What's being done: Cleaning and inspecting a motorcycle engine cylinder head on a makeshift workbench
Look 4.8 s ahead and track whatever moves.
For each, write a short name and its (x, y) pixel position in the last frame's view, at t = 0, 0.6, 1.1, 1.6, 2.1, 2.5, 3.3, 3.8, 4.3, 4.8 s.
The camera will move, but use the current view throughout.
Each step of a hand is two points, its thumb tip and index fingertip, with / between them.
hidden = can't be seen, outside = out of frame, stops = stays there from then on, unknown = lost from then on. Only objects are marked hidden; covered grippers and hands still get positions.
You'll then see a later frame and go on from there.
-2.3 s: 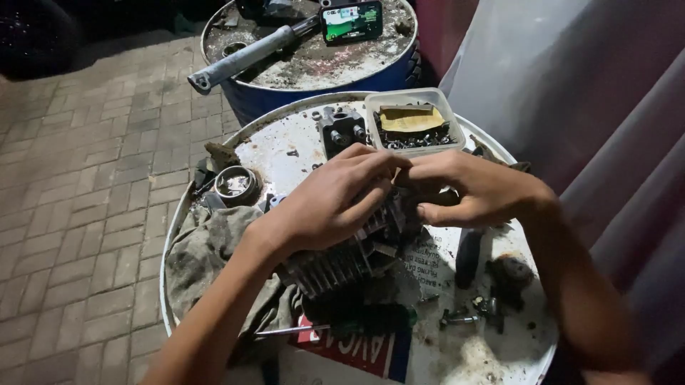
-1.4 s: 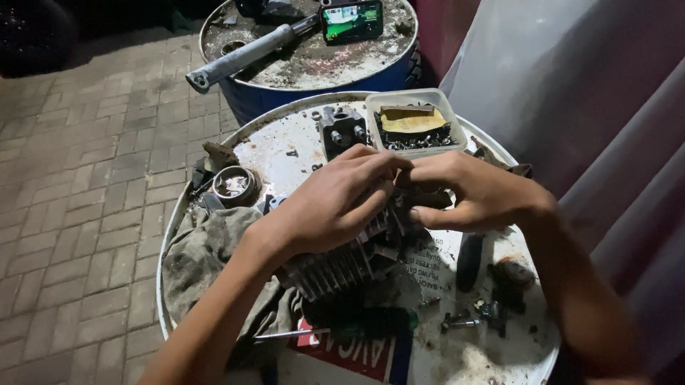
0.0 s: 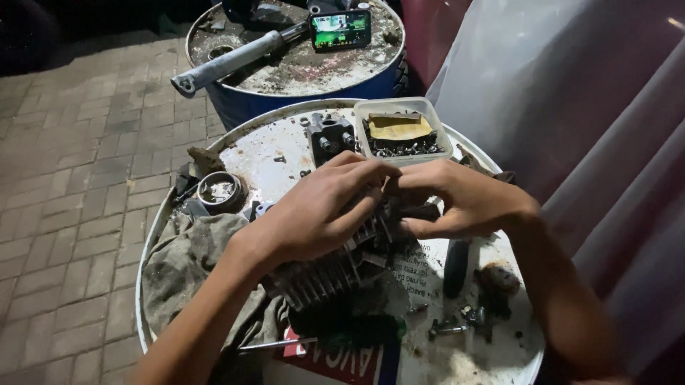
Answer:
right hand: (397, 226)/(411, 218) (403, 222)/(401, 220) (398, 229)/(388, 217) (396, 229)/(391, 220) (402, 230)/(398, 222) (403, 230)/(389, 219) (405, 228)/(387, 215) (400, 228)/(387, 218) (403, 232)/(404, 213) (397, 233)/(376, 208)

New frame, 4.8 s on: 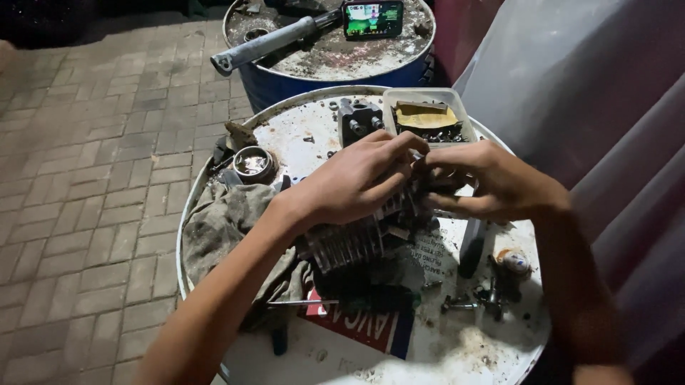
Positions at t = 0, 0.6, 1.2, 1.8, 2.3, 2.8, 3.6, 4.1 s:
left hand: (410, 172)/(427, 151) (413, 171)/(424, 159) (411, 175)/(420, 161) (412, 174)/(416, 162) (411, 173)/(419, 164) stops
right hand: (424, 207)/(406, 182) (429, 207)/(410, 182) (429, 198)/(407, 181) (420, 209)/(411, 189) (426, 203)/(410, 188) (430, 202)/(399, 175) (428, 199)/(419, 194) (423, 197)/(414, 194)

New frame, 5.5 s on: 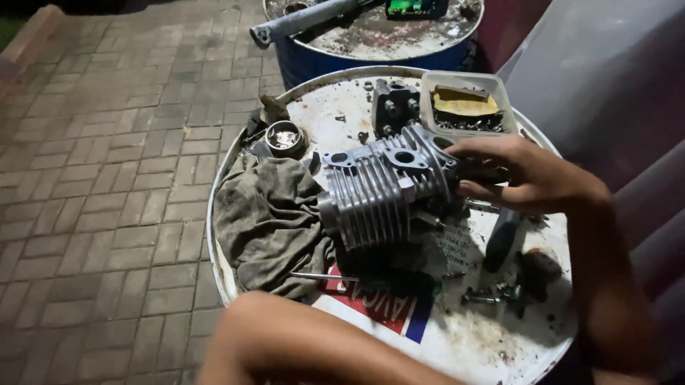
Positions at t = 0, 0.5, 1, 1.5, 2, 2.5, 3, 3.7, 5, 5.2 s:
finned metal cylinder head: (387, 187) (404, 197) stops
left hand: outside (477, 161)/(463, 154) (464, 173)/(465, 150) (452, 185)/(466, 148) (456, 179)/(459, 146) stops
right hand: (461, 191)/(438, 161) (459, 198)/(451, 180) (454, 194)/(448, 179) (461, 190)/(434, 166) (464, 187)/(443, 163) (455, 192)/(442, 168) (456, 192)/(443, 168) (460, 191)/(445, 159) stops

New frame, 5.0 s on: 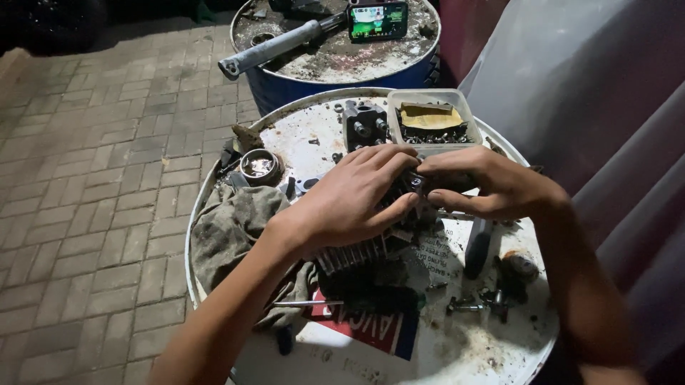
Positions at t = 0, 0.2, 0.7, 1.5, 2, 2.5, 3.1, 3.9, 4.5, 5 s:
right hand: (430, 202)/(409, 175) (423, 206)/(408, 179) (433, 203)/(410, 175) (431, 202)/(410, 179) (422, 208)/(409, 185) (431, 204)/(410, 182) (425, 212)/(408, 184) (426, 205)/(408, 179) (428, 208)/(413, 188) (435, 201)/(422, 146)

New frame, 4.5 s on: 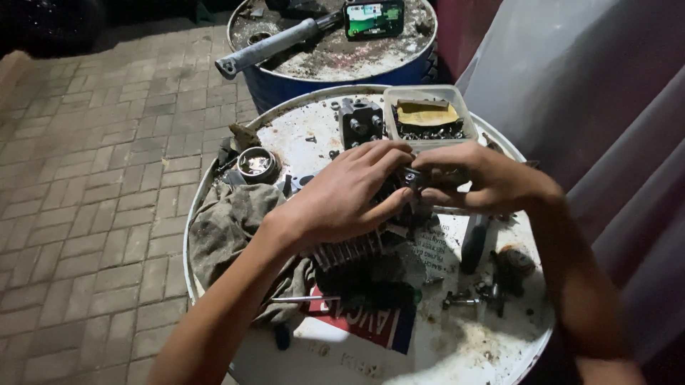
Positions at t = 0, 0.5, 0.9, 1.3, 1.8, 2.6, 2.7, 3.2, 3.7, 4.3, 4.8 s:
right hand: (422, 202)/(407, 182) (429, 195)/(416, 140) (431, 195)/(400, 138) (432, 200)/(399, 136) (419, 201)/(395, 138) (423, 196)/(395, 137) (429, 193)/(400, 136) (421, 196)/(396, 136) stops

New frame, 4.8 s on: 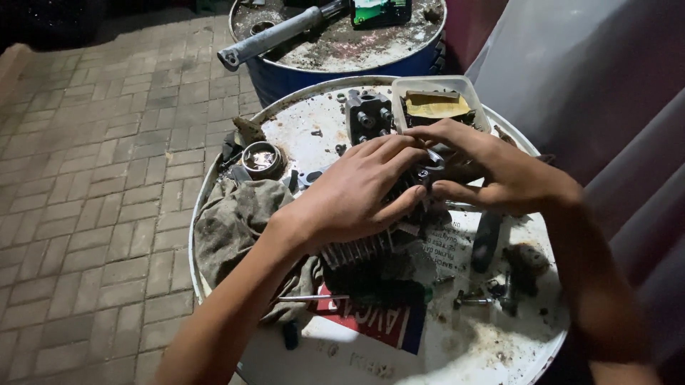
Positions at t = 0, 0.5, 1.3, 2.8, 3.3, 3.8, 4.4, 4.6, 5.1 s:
right hand: (434, 193)/(405, 131) (443, 190)/(410, 131) (444, 198)/(412, 132) (434, 199)/(415, 112) (443, 183)/(447, 164) (447, 177)/(448, 157) (441, 189)/(444, 177) (441, 188)/(442, 178) (447, 196)/(441, 181)

